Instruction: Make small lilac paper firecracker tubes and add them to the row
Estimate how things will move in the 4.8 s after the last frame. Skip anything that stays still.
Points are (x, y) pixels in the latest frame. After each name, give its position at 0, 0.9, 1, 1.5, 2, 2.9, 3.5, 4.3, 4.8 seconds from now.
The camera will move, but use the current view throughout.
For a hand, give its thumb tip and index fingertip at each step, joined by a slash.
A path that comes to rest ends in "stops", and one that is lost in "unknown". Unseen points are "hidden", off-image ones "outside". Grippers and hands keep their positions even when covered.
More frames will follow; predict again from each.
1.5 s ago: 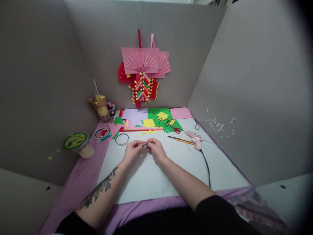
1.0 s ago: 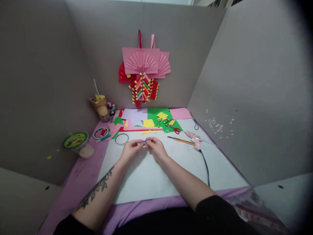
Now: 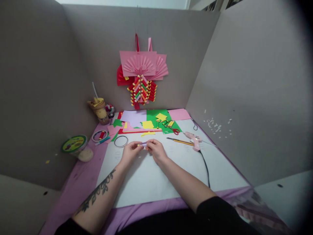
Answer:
lilac paper tube with yellow ends: (143, 144) (143, 146) (142, 146) (143, 147) (142, 145) (144, 138) (142, 138) (143, 140) (142, 142)
left hand: (143, 146)/(142, 144) (142, 148)/(142, 145) (142, 148)/(142, 145) (143, 150)/(143, 146) (141, 148)/(141, 146) (142, 145)/(136, 137) (142, 145)/(141, 144) (142, 143)/(138, 145) (142, 145)/(142, 143)
right hand: (147, 144)/(147, 143) (146, 147)/(145, 144) (146, 147)/(145, 145) (146, 147)/(145, 145) (145, 149)/(141, 146) (147, 141)/(147, 140) (146, 142)/(147, 141) (147, 141)/(151, 140) (147, 141)/(148, 139)

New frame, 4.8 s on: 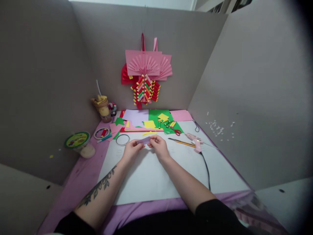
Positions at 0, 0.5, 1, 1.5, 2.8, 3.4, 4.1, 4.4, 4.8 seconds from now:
lilac paper tube with yellow ends: (144, 141) (142, 141) (144, 141) (145, 140) (145, 143) (146, 143) (147, 144) (147, 145) (146, 151)
left hand: (144, 144)/(144, 142) (143, 144)/(142, 143) (145, 144)/(145, 144) (146, 144)/(145, 146) (145, 143)/(145, 145) (148, 145)/(147, 146) (148, 148)/(149, 145) (147, 146)/(148, 148) (148, 148)/(148, 153)
right hand: (149, 140)/(150, 138) (147, 145)/(145, 143) (148, 142)/(149, 141) (149, 140)/(153, 136) (148, 143)/(148, 141) (150, 141)/(153, 135) (150, 140)/(152, 139) (149, 141)/(151, 138) (146, 145)/(146, 143)

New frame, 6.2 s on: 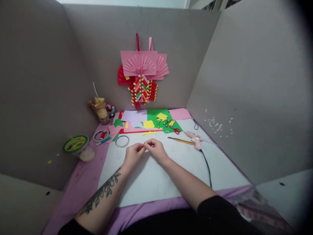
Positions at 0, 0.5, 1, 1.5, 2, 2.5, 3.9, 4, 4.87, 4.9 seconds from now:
right hand: (145, 145)/(145, 144) (145, 143)/(146, 144) (145, 151)/(144, 136) (144, 158)/(141, 138) (143, 158)/(141, 138) (144, 157)/(142, 137) (146, 146)/(146, 145) (146, 146)/(147, 145) (148, 143)/(148, 141) (148, 143)/(148, 141)

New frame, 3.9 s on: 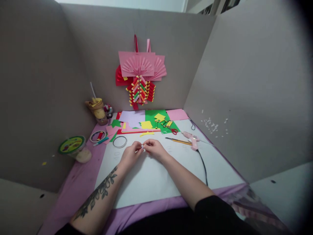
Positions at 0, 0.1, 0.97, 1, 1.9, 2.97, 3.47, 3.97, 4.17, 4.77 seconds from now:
pink hot glue gun: (192, 139) (192, 139) (192, 139) (192, 139) (192, 139) (192, 139) (192, 139) (191, 137) (191, 133) (151, 147)
left hand: (142, 149)/(142, 147) (142, 149)/(142, 146) (141, 145)/(140, 143) (141, 145)/(140, 143) (142, 146)/(138, 139) (142, 147)/(138, 141) (140, 144)/(136, 140) (140, 144)/(135, 140) (140, 145)/(136, 140) (141, 148)/(137, 143)
right hand: (143, 147)/(143, 146) (144, 146)/(144, 146) (145, 144)/(146, 141) (145, 144)/(146, 141) (142, 148)/(143, 146) (144, 144)/(145, 144) (167, 131)/(167, 132) (189, 142)/(193, 140) (185, 139)/(187, 139) (150, 156)/(150, 154)

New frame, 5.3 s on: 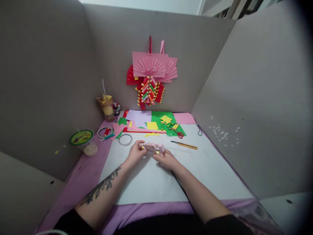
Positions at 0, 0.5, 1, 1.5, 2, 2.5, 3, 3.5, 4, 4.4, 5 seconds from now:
lilac paper tube with yellow ends: (145, 148) (145, 147) (145, 147) (145, 146) (144, 144) (143, 143) (142, 142) (142, 142) (143, 142) (145, 144) (149, 146)
pink hot glue gun: (156, 149) (156, 149) (155, 148) (156, 148) (158, 147) (159, 146) (160, 145) (161, 145) (184, 139) (189, 143) (190, 142)
left hand: (147, 150)/(145, 143) (147, 150)/(145, 143) (148, 150)/(145, 143) (147, 148)/(143, 142) (145, 146)/(141, 140) (143, 144)/(139, 139) (142, 143)/(138, 138) (142, 143)/(138, 138) (142, 143)/(138, 138) (146, 145)/(141, 140) (147, 147)/(144, 142)

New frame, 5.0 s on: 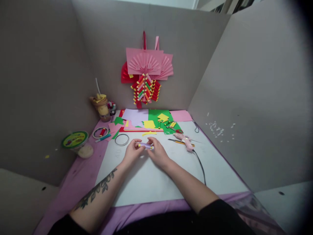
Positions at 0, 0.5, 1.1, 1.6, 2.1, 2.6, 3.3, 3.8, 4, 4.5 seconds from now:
left hand: (144, 147)/(141, 142) (146, 147)/(141, 142) (147, 147)/(142, 142) (145, 145)/(141, 140) (146, 146)/(141, 136) (145, 145)/(144, 143) (147, 147)/(144, 140) (146, 147)/(144, 142) (146, 148)/(145, 143) (149, 151)/(150, 150)
right hand: (149, 150)/(147, 139) (150, 149)/(148, 140) (149, 147)/(150, 140) (149, 147)/(151, 139) (149, 146)/(152, 139) (149, 147)/(152, 139) (149, 148)/(151, 140) (150, 147)/(153, 139) (151, 147)/(154, 139) (149, 148)/(153, 141)

